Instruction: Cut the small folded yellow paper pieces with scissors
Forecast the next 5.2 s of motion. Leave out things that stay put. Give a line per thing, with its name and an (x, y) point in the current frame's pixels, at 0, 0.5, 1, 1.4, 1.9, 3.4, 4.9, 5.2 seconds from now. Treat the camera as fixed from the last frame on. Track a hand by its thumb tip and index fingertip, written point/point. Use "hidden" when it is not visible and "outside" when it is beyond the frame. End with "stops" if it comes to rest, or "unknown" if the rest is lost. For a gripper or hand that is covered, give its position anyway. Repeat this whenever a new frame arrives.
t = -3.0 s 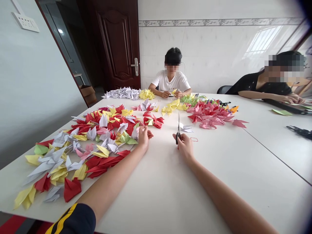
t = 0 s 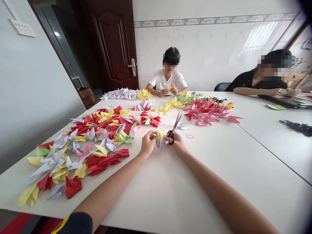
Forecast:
black-handled scissors: (174, 129) (172, 130) (183, 129) (174, 130) (175, 129) (173, 131) (159, 143) (159, 144)
yellow folded paper crane: (159, 135) (160, 137) (169, 130) (163, 138) (164, 140) (165, 139) (148, 132) (146, 132)
white folded paper crane: (160, 142) (156, 140) (143, 133) (147, 134) stops
left hand: (158, 135)/(157, 135) (165, 146)/(157, 132) (151, 135)/(148, 127) (162, 138)/(162, 136) (162, 141)/(163, 140) (162, 143)/(164, 138) (148, 134)/(147, 129) (145, 133)/(144, 128)
right hand: (164, 137)/(167, 137) (164, 139)/(168, 138) (171, 134)/(175, 134) (165, 139)/(169, 137) (168, 135)/(168, 136) (164, 140)/(167, 137) (157, 149)/(169, 149) (156, 150)/(169, 150)

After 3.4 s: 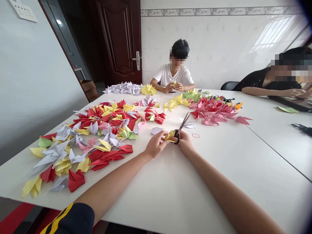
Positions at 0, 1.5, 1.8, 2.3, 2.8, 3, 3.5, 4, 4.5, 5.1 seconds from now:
black-handled scissors: (180, 129) (164, 140) (164, 141) (164, 141) (163, 141) (163, 141) (165, 143) (166, 142) stops
yellow folded paper crane: (170, 136) (152, 128) stops
left hand: (167, 141)/(170, 136) (152, 131)/(151, 125) (149, 129)/(149, 124) (147, 132)/(150, 125) (147, 132)/(150, 126) (147, 132)/(150, 126) (149, 131)/(150, 124) stops
right hand: (170, 137)/(172, 135) (161, 146)/(174, 146) (161, 147)/(173, 148) (161, 147)/(173, 148) (161, 148)/(173, 148) (161, 148)/(173, 148) (166, 145)/(169, 154) (168, 142)/(170, 155) stops

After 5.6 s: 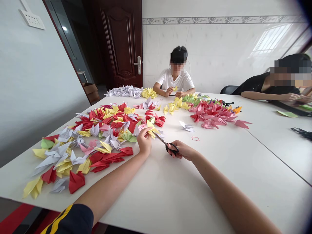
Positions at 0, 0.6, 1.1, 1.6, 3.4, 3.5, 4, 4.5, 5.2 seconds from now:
black-handled scissors: (165, 143) (167, 137) (165, 140) (171, 135) hidden (174, 132) (176, 132) (177, 131) (179, 129)
yellow folded paper crane: (152, 129) (150, 129) (146, 129) (158, 116) (170, 108) (170, 108) (170, 108) (170, 108) hidden
yellow folded paper crane: (105, 148) (105, 148) (105, 148) (105, 148) (105, 148) (105, 148) (105, 148) (104, 147) (169, 132)
white folded paper crane: (160, 134) (160, 134) (160, 134) (160, 134) (152, 132) (152, 132) (153, 131) (148, 133) (148, 133)
left hand: (149, 134)/(152, 128) (149, 129)/(149, 130) (146, 130)/(147, 130) (145, 127)/(145, 127) (154, 136)/(152, 128) (153, 136)/(152, 128) (155, 133)/(156, 129) (113, 153)/(109, 146) (171, 145)/(177, 137)
right hand: (166, 144)/(171, 154) (167, 143)/(170, 148) (165, 147)/(171, 148) (171, 141)/(175, 143) unknown

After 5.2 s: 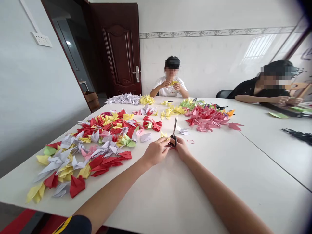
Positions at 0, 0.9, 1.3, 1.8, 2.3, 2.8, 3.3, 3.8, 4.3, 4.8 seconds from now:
black-handled scissors: (174, 133) (177, 133) (176, 134) (175, 134) (169, 137) (168, 146) (165, 147) stops
yellow folded paper crane: (165, 136) (168, 144) (167, 146) (160, 141) (156, 140) (151, 136) (150, 134) stops
left hand: (167, 148)/(172, 141) (168, 148)/(164, 147) (166, 150)/(169, 145) (162, 143)/(162, 141) (157, 140)/(156, 139) (151, 138)/(151, 134) (148, 139)/(150, 132) stops
right hand: (170, 138)/(168, 140) (169, 142)/(172, 141) (169, 142)/(171, 142) (167, 142)/(169, 141) (166, 144)/(169, 147) (168, 150)/(173, 154) (165, 151)/(172, 154) stops

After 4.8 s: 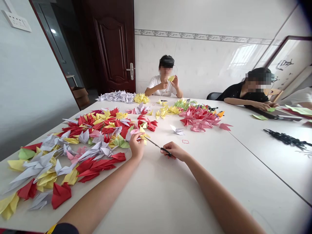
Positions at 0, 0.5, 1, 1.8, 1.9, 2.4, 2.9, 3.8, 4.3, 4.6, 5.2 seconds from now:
black-handled scissors: (160, 148) (159, 148) (160, 148) (160, 149) (160, 149) (159, 149) (162, 142) (159, 144) (172, 133) (166, 136) (175, 135)
yellow folded paper crane: (143, 135) (142, 134) (143, 133) (144, 133) (144, 133) (144, 133) (137, 134) (146, 125) (165, 114) (164, 123) (164, 123)
left hand: (141, 138)/(144, 133) (143, 137)/(144, 132) (143, 139)/(145, 133) (143, 138)/(146, 133) (143, 138)/(146, 133) (143, 138)/(146, 133) (139, 133)/(138, 134) (136, 131)/(136, 131) (138, 132)/(137, 132) (139, 132)/(139, 132) (142, 133)/(141, 134)
right hand: (160, 152)/(166, 156) (162, 149)/(164, 159) (161, 150)/(165, 159) (161, 150)/(165, 158) (161, 151)/(165, 158) (160, 151)/(164, 158) (162, 147)/(165, 151) (158, 151)/(165, 152) (170, 137)/(173, 143) (164, 139)/(172, 146) (171, 137)/(177, 144)

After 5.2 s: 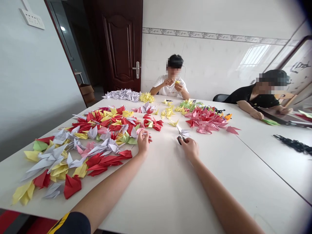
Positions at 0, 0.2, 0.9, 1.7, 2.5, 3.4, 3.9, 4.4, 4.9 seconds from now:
black-handled scissors: (180, 135) (184, 133) (179, 134) (178, 131) (177, 130) (175, 127) (173, 124) (174, 124) (177, 118)
yellow folded paper crane: (174, 123) (174, 123) (174, 123) (174, 123) (174, 123) (168, 118) (167, 115) stops
right hand: (177, 137)/(183, 144) (183, 137)/(186, 141) (179, 137)/(183, 138) (178, 134)/(183, 134) (178, 133)/(183, 132) (175, 129)/(179, 131) (173, 126)/(177, 128) (174, 126)/(178, 127) (179, 121)/(181, 120)

